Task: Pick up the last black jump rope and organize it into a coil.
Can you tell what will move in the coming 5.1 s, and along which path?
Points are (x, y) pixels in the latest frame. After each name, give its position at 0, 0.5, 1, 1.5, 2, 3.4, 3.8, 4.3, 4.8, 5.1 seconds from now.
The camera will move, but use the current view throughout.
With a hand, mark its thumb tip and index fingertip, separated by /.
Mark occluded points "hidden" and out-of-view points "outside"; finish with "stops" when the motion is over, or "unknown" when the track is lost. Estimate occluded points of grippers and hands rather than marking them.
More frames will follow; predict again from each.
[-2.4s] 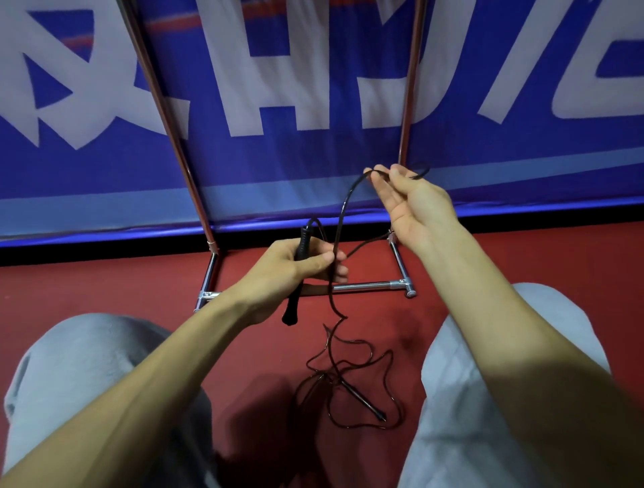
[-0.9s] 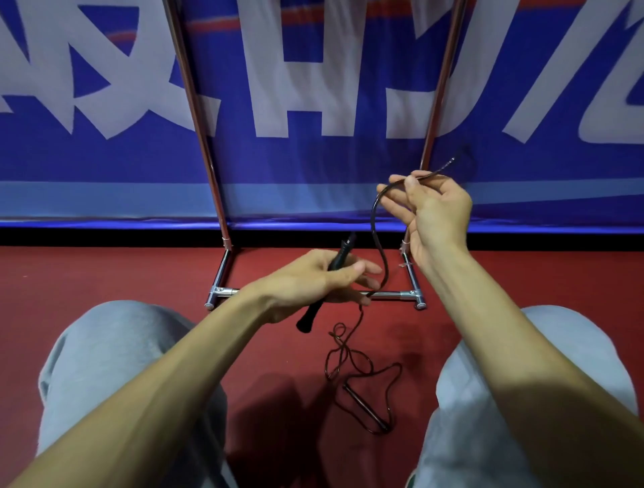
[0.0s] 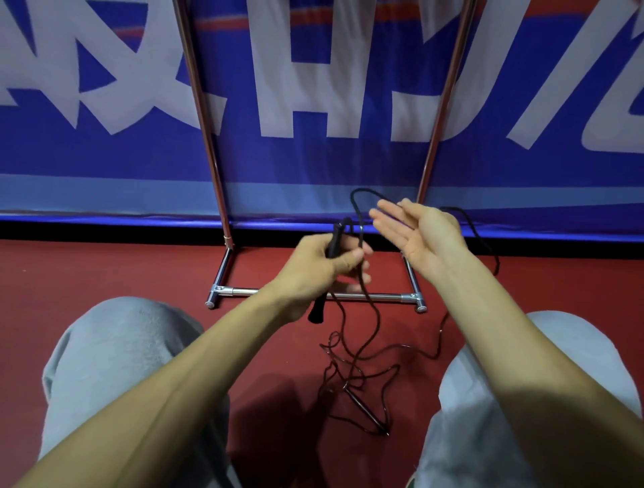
black jump rope: (367, 300) (332, 292) (321, 290) (362, 294) (326, 291) (353, 303) (348, 267) (321, 299) (332, 306) (337, 307)
left hand: (361, 252)/(369, 254) (262, 187)/(268, 181) (331, 247)/(346, 242) (345, 232)/(356, 238) (286, 193)/(293, 191) (355, 258)/(365, 263) (302, 207)/(311, 206) (282, 193)/(291, 199) (350, 266)/(366, 258) (355, 268)/(365, 259)
right hand: (398, 206)/(395, 206) (327, 254)/(322, 270) (389, 195)/(383, 200) (423, 191)/(420, 194) (344, 274)/(331, 271) (413, 176)/(409, 187) (347, 244)/(343, 275) (359, 244)/(355, 243) (417, 182)/(414, 181) (414, 182)/(407, 191)

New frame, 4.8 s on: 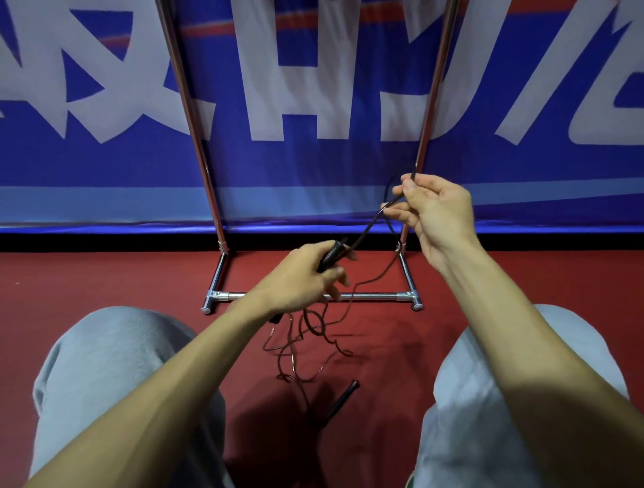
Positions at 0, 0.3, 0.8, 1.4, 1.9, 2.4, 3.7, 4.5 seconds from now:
black jump rope: (324, 307) (329, 308) (309, 302) (333, 300) (371, 306) (341, 304) (335, 312) (308, 295)
left hand: (340, 267)/(356, 258) (346, 269)/(355, 259) (284, 202)/(286, 194) (323, 228)/(336, 235) (361, 273)/(373, 259) (341, 236)/(345, 233) (334, 245)/(344, 245) (326, 235)/(336, 242)
right hand: (404, 181)/(400, 180) (401, 181)/(394, 190) (333, 294)/(312, 294) (373, 182)/(364, 191) (414, 175)/(406, 173) (388, 202)/(377, 198) (371, 194)/(365, 207) (358, 228)/(352, 236)

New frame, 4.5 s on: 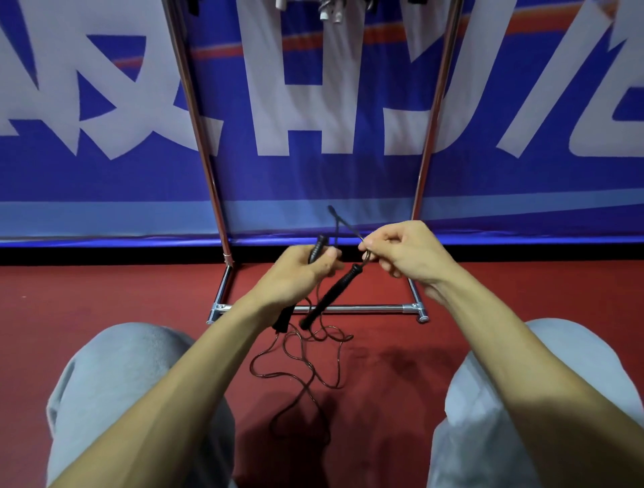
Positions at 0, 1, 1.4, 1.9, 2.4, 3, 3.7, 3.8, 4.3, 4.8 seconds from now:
black jump rope: (317, 310) (348, 273) (348, 263) (347, 255) (346, 256) (292, 235) (356, 267) (366, 276) (340, 237) (316, 246)
left hand: (334, 250)/(345, 257) (346, 275)/(329, 277) (339, 267)/(326, 267) (345, 267)/(336, 278) (356, 262)/(339, 275) (268, 200)/(276, 220) (346, 249)/(322, 282) (361, 254)/(337, 288) (318, 233)/(337, 233) (287, 236)/(287, 257)
right hand: (366, 242)/(360, 251) (355, 227)/(368, 276) (354, 251)/(362, 272) (375, 210)/(394, 233) (376, 203)/(399, 238) (309, 282)/(336, 299) (367, 231)/(377, 240) (374, 225)/(400, 241) (373, 224)/(384, 252) (340, 307)/(358, 309)

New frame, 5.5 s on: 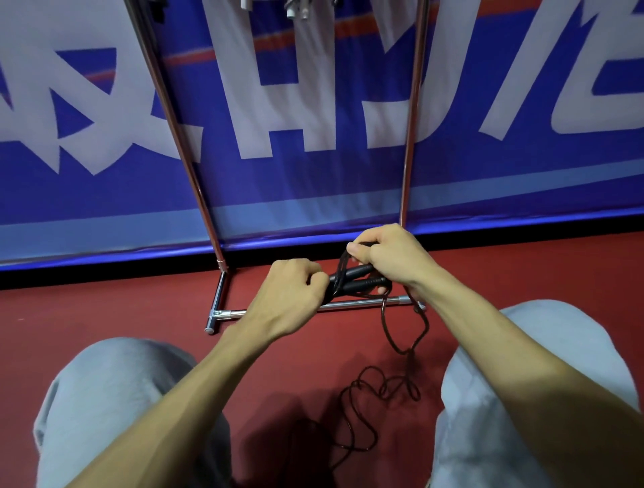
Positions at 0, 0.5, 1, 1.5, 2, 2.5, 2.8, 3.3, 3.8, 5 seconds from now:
black jump rope: (344, 284) (361, 279) (304, 226) (320, 260) (359, 297) (322, 228) (305, 234) (334, 274) (347, 295) (324, 279)
left hand: (320, 273)/(313, 294) (347, 299)/(364, 257) (307, 236)/(295, 229) (303, 285)/(306, 268) (362, 311)/(336, 306) (323, 235)/(329, 201) (310, 246)/(303, 236) (316, 291)/(321, 278) (343, 311)/(333, 306) (318, 295)/(315, 273)
right hand: (348, 247)/(350, 261) (364, 247)/(377, 254) (338, 249)/(344, 267) (337, 284)/(354, 288) (352, 252)/(372, 248) (350, 215)/(349, 248) (348, 296)/(355, 302) (341, 250)/(348, 248) (353, 259)/(364, 249) (329, 278)/(332, 279)

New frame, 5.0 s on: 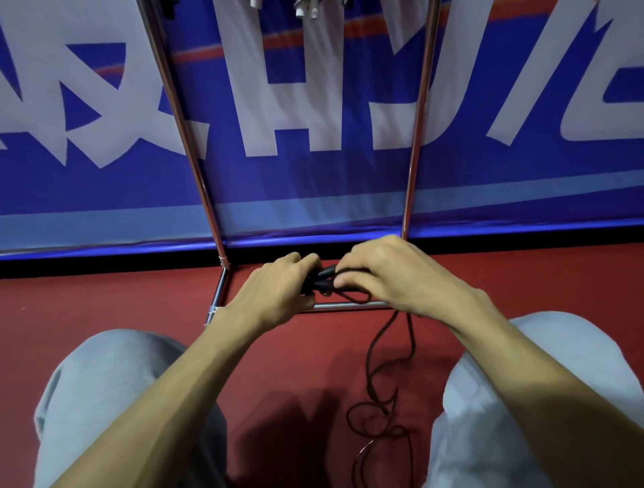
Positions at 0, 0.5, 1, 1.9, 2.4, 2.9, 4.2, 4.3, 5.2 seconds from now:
black jump rope: (324, 281) (345, 277) (325, 234) (346, 308) (334, 256) (316, 251) (319, 245) (314, 250) (348, 293)
left hand: (318, 296)/(315, 274) (354, 292)/(353, 286) (319, 235)/(325, 246) (331, 321)/(337, 307) (344, 267)/(337, 222) (324, 261)/(314, 251) (334, 252)/(326, 244) (329, 263)/(310, 249) (364, 311)/(340, 303)
right hand: (328, 279)/(331, 280) (360, 253)/(369, 254) (343, 253)/(358, 287) (336, 265)/(351, 258) (355, 247)/(353, 256) (355, 277)/(369, 282) (349, 251)/(361, 277) (352, 272)/(372, 285) (349, 252)/(371, 254)

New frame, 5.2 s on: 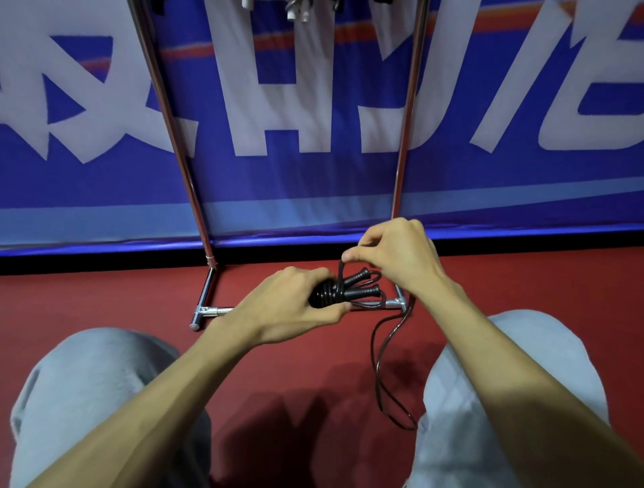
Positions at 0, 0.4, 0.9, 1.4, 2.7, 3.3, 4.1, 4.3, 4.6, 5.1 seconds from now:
black jump rope: (334, 292) (315, 255) (307, 257) (320, 282) (294, 260) (319, 281) (304, 255) (305, 261) (306, 267) (305, 257)
left hand: (350, 308)/(326, 301) (327, 264)/(334, 232) (322, 268)/(309, 245) (341, 301)/(317, 272) (299, 270)/(295, 249) (346, 295)/(338, 286) (328, 258)/(325, 251) (329, 274)/(324, 262) (333, 283)/(324, 270) (328, 268)/(308, 246)
right hand: (336, 252)/(358, 254) (353, 247)/(355, 264) (332, 274)/(334, 280) (327, 271)/(330, 271) (317, 276)/(325, 272) (336, 254)/(338, 256) (324, 248)/(319, 238) (327, 256)/(326, 254) (325, 253)/(328, 263) (323, 241)/(336, 264)

